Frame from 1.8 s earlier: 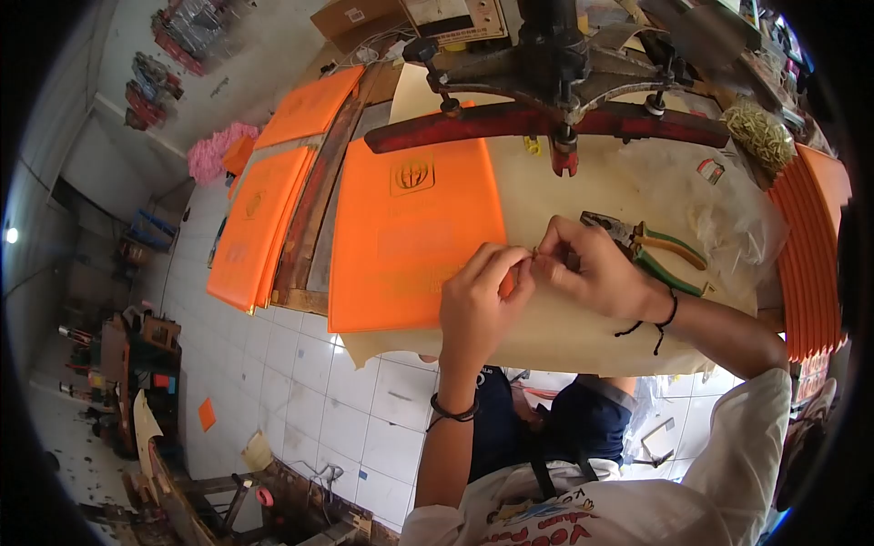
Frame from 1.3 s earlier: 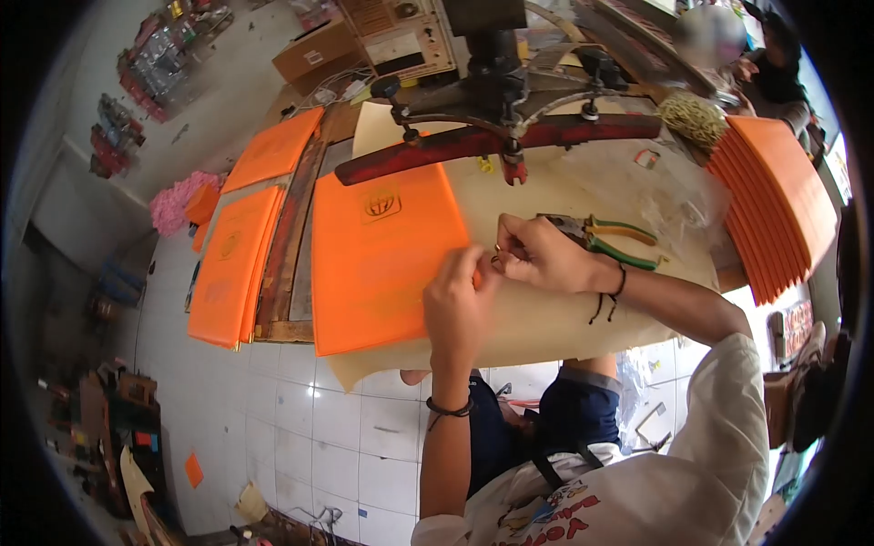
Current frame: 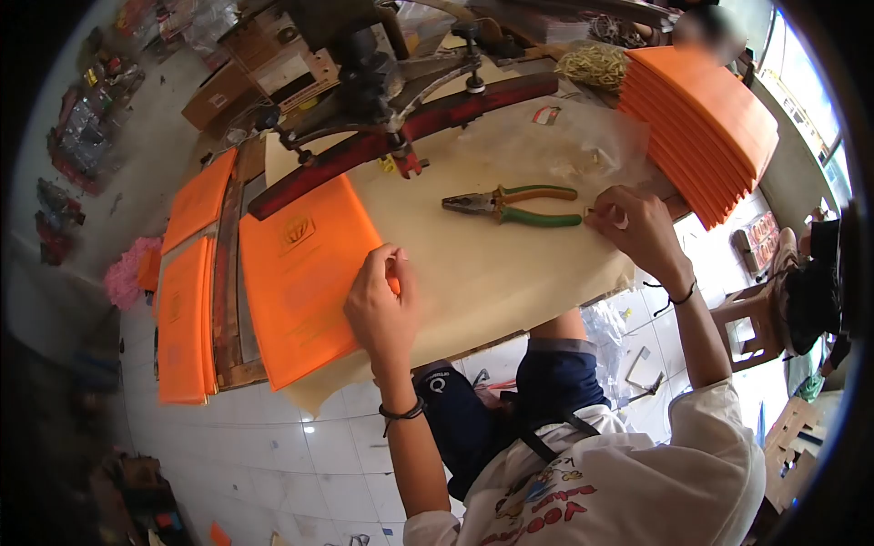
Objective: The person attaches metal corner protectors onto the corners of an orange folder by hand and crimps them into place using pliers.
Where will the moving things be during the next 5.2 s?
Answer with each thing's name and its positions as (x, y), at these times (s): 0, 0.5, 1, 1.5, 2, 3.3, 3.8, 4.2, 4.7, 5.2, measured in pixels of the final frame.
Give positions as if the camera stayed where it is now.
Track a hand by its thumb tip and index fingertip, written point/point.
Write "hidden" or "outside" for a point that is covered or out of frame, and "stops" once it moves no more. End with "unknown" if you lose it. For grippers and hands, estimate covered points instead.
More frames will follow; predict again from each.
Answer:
orange folder with gold print: (311, 280) (310, 285) (304, 286) (301, 285) (301, 285) (297, 296) (292, 304) (283, 348) (279, 350) (285, 332)
gold metal corner protector: (589, 212) (546, 227) (496, 244) (444, 263) (444, 269) (446, 266) (395, 278) (387, 308) (423, 321) (425, 328)
left hand: (399, 253)/(394, 254) (400, 311)/(370, 265) (412, 329)/(361, 274) (238, 379)/(227, 368) (210, 402)/(188, 390) (309, 374)/(274, 356) (270, 387)/(266, 373) (312, 449)/(317, 414) (429, 413)/(416, 386) (407, 369)/(386, 330)
right hand: (599, 222)/(600, 211) (595, 218)/(592, 208) (558, 265)/(556, 262) (446, 272)/(439, 268) (449, 274)/(443, 272) (447, 272)/(440, 266) (400, 282)/(396, 276) (391, 316)/(386, 313) (428, 324)/(415, 317) (434, 333)/(425, 315)

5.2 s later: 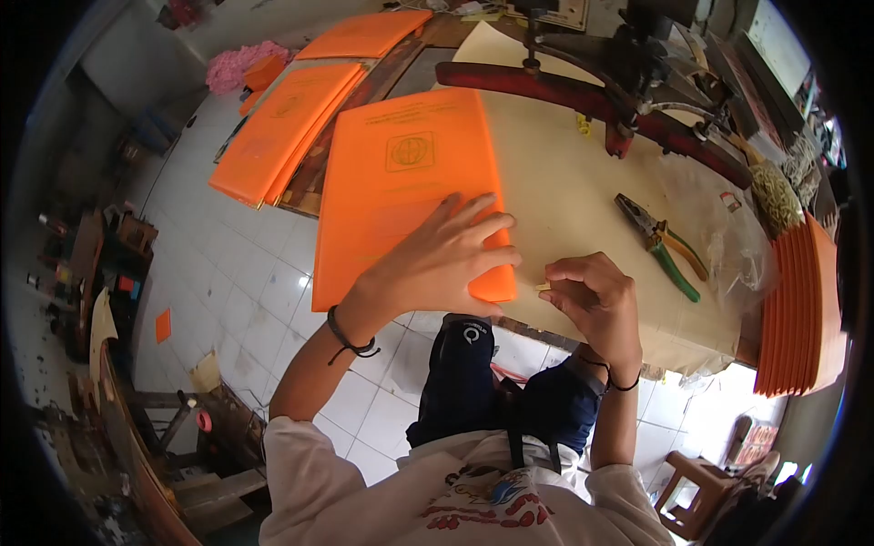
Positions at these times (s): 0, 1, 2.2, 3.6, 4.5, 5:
orange folder with gold print: (412, 195) (416, 180) (413, 183) (415, 179) (427, 174) (430, 173)
gold metal corner protector: (544, 287) (541, 257) (530, 257) stops
left hand: (498, 310)/(508, 262) (549, 213)/(525, 215) (558, 224)/(523, 220) stops
right hand: (547, 297)/(555, 276) (553, 268)/(549, 244) (542, 267)/(539, 254) (539, 265)/(541, 249) stops

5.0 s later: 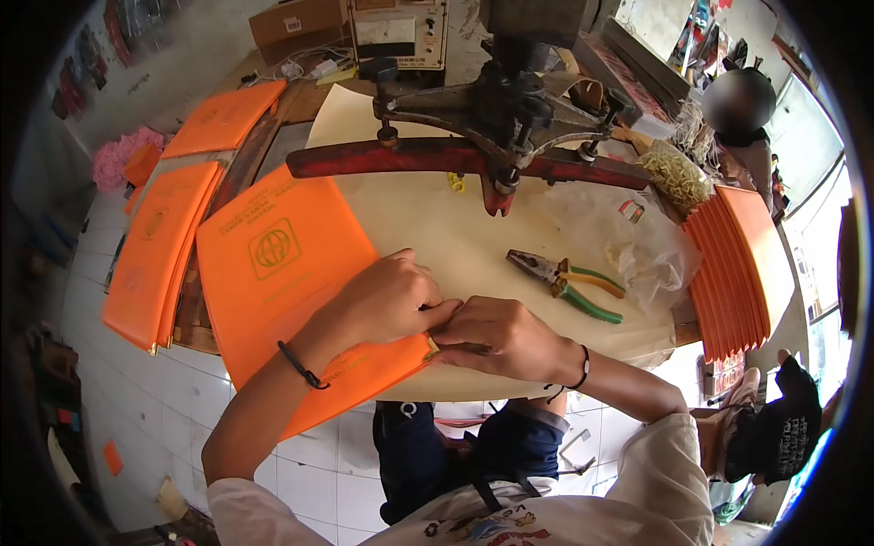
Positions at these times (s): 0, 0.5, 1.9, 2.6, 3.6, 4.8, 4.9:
orange folder with gold print: (303, 293) (302, 295) (300, 310) (279, 325) (299, 361) (304, 332) (301, 333)
gold metal corner protector: (432, 349) (432, 349) (432, 354) (409, 391) (395, 479) (422, 434) (423, 430)
left hand: (449, 306)/(415, 314) (450, 308)/(418, 316) (451, 301)/(423, 310) (320, 425)/(247, 379) (391, 494)/(386, 443) (368, 417)/(361, 397) (371, 416)/(367, 397)
right hand: (442, 363)/(443, 341) (445, 360)/(445, 343) (447, 367)/(449, 343) (418, 410)/(418, 391) (388, 425)/(375, 411) (432, 445)/(432, 427) (429, 440)/(429, 423)

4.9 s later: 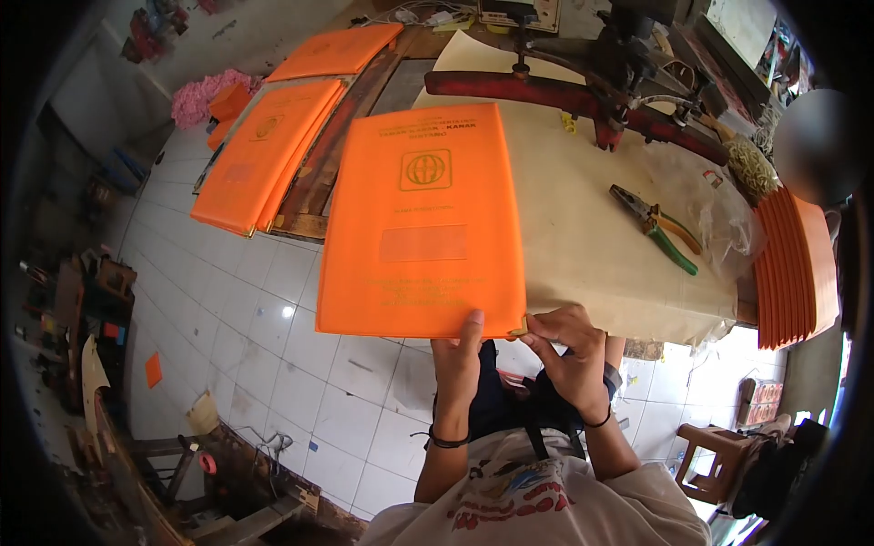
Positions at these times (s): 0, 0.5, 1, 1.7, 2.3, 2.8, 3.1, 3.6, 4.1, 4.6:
orange folder with gold print: (423, 220) (430, 226) (435, 230) (453, 219) (454, 216) (447, 213) (442, 213) stops
gold metal corner protector: (520, 329) (520, 343) (505, 362) (546, 325) (555, 317) (554, 315) (550, 316) (549, 316) (551, 307) (550, 309)
left hand: (473, 308)/(471, 293) (473, 322)/(476, 314) (472, 343)/(476, 325) (518, 305)/(530, 295) (525, 298)/(538, 289) (525, 289)/(533, 291) (530, 290)/(539, 302) (495, 311)/(508, 324) (485, 307)/(542, 312) (507, 291)/(523, 332)
right hand: (522, 341)/(528, 321) (602, 318)/(598, 305) (736, 268)/(738, 259) (730, 248)/(731, 238) (562, 326)/(568, 310) (561, 324)/(565, 310) (554, 325)/(559, 310) (550, 328)/(558, 316) (558, 322)/(556, 302) (548, 321)/(558, 310)

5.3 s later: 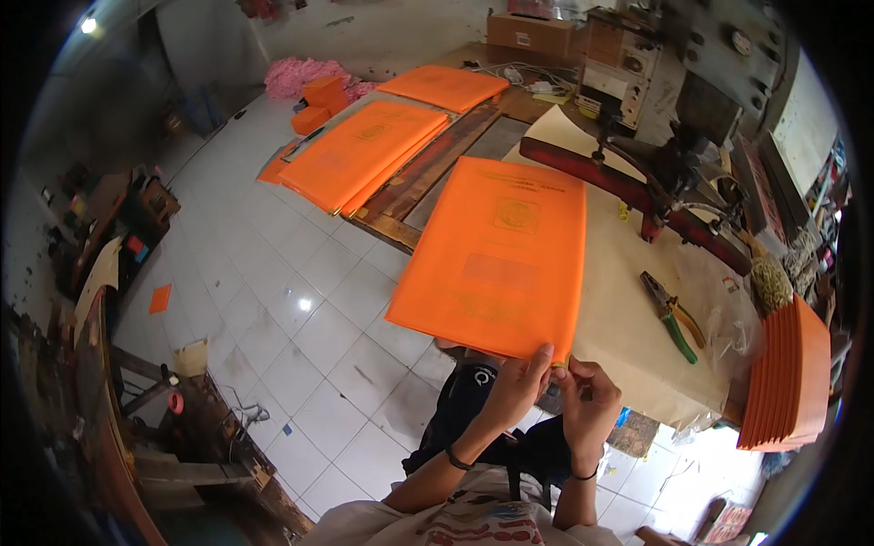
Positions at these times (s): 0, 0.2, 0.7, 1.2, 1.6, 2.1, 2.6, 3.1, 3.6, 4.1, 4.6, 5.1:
pliers with green and yellow handles: (671, 311) (671, 311) (671, 311) (671, 311) (671, 311) (671, 311) (670, 310) (671, 311) (664, 380) (516, 449) (512, 434) (530, 420)
gold metal corner protector: (561, 364) (562, 362) (570, 359) (567, 359) (565, 359) (563, 362) (535, 370) (516, 369) (474, 384) stops
left hand: (546, 345)/(545, 378) (545, 344)/(545, 378) (529, 347)/(550, 343) (536, 333)/(542, 312) (536, 332)/(543, 315) (538, 335)/(546, 322) (514, 338)/(519, 319) (492, 339)/(507, 351) (455, 342)/(468, 359) (473, 373)/(473, 354) (487, 394)/(475, 352) (483, 381)/(475, 354)
right hand: (559, 370)/(569, 365) (560, 369)/(569, 366) (565, 366)/(576, 359) (563, 365)/(573, 358) (561, 364)/(572, 356) (560, 367)/(571, 353) (665, 329)/(687, 305) (664, 325)/(682, 319) (671, 379)/(658, 378) (520, 467)/(498, 477) (497, 466)/(486, 459) (511, 465)/(502, 437)

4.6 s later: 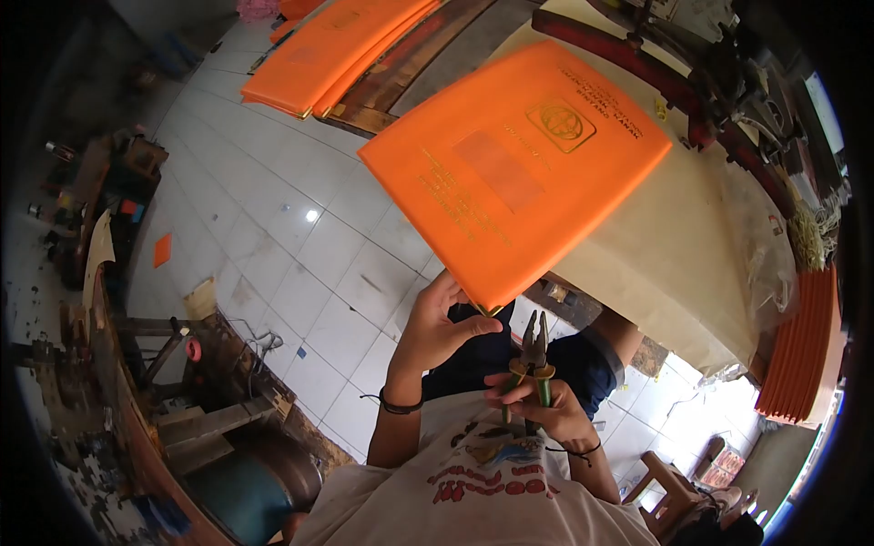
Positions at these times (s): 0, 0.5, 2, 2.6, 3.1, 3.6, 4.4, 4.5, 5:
pliers with green and yellow handles: (531, 370) (553, 358) hidden (519, 360) (531, 357) (531, 354) (544, 353) (533, 354) (507, 354)
gold metal corner protector: (489, 311) (489, 306) (463, 293) (463, 293) (469, 294) (468, 293) (474, 287) stops
right hand: (514, 409)/(502, 402) (530, 410)/(521, 380) unknown

